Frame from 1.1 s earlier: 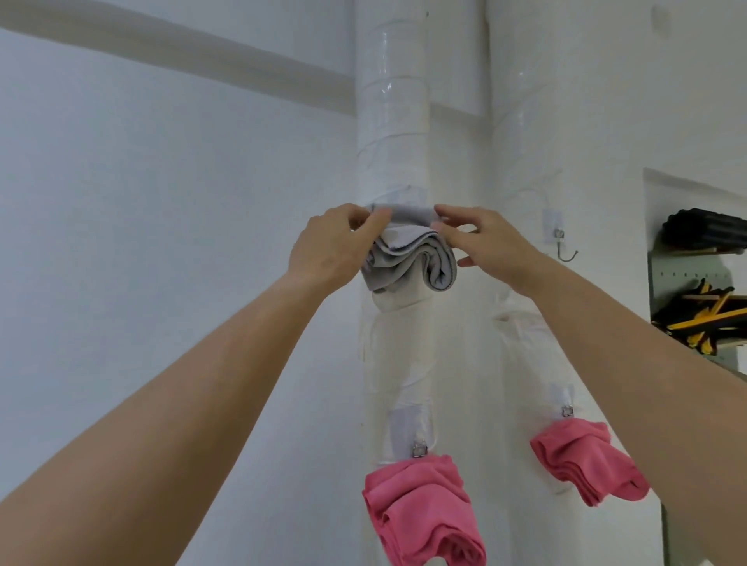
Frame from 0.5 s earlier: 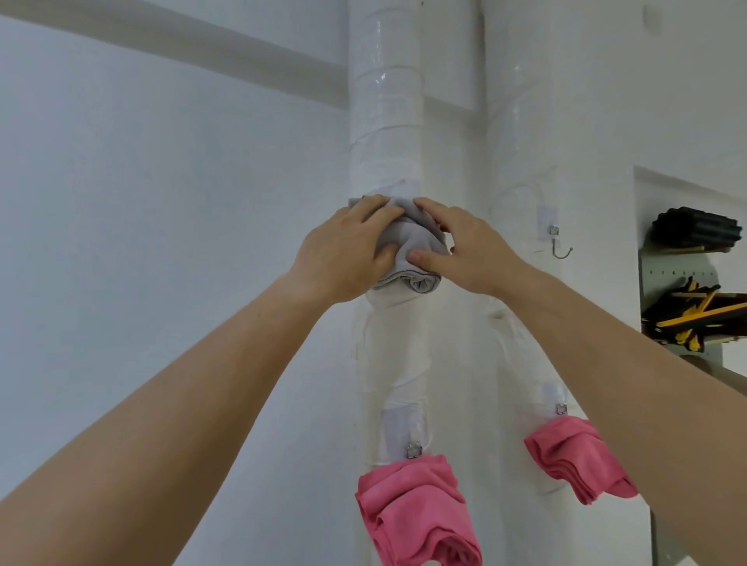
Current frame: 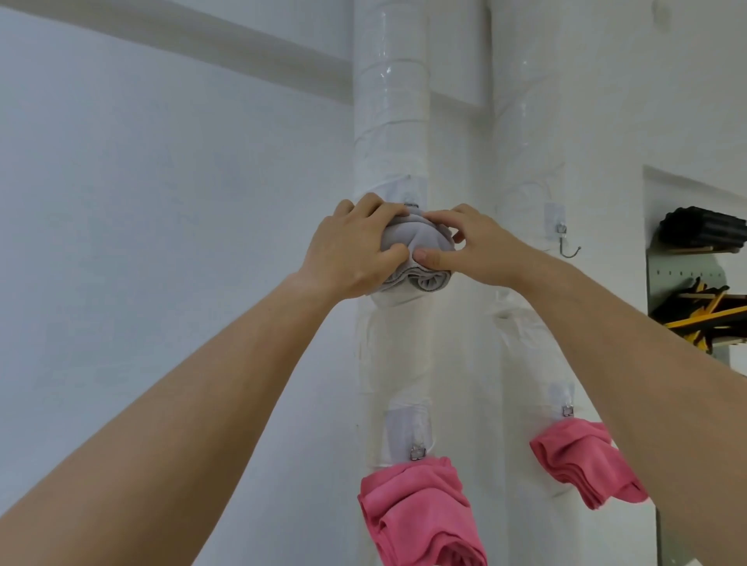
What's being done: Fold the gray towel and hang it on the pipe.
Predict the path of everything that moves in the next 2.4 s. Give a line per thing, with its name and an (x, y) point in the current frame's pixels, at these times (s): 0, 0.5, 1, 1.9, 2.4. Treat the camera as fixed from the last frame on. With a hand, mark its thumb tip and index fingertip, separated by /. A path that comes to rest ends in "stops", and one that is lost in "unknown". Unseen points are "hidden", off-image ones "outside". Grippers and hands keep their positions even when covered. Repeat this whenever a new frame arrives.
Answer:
left hand: (401, 242)/(404, 211) (397, 228)/(404, 219) (396, 229)/(408, 227) (388, 237)/(396, 219) (392, 215)/(396, 199)
right hand: (412, 252)/(413, 217) (413, 255)/(414, 219) (406, 245)/(407, 231) (429, 243)/(427, 220) (438, 214)/(433, 205)

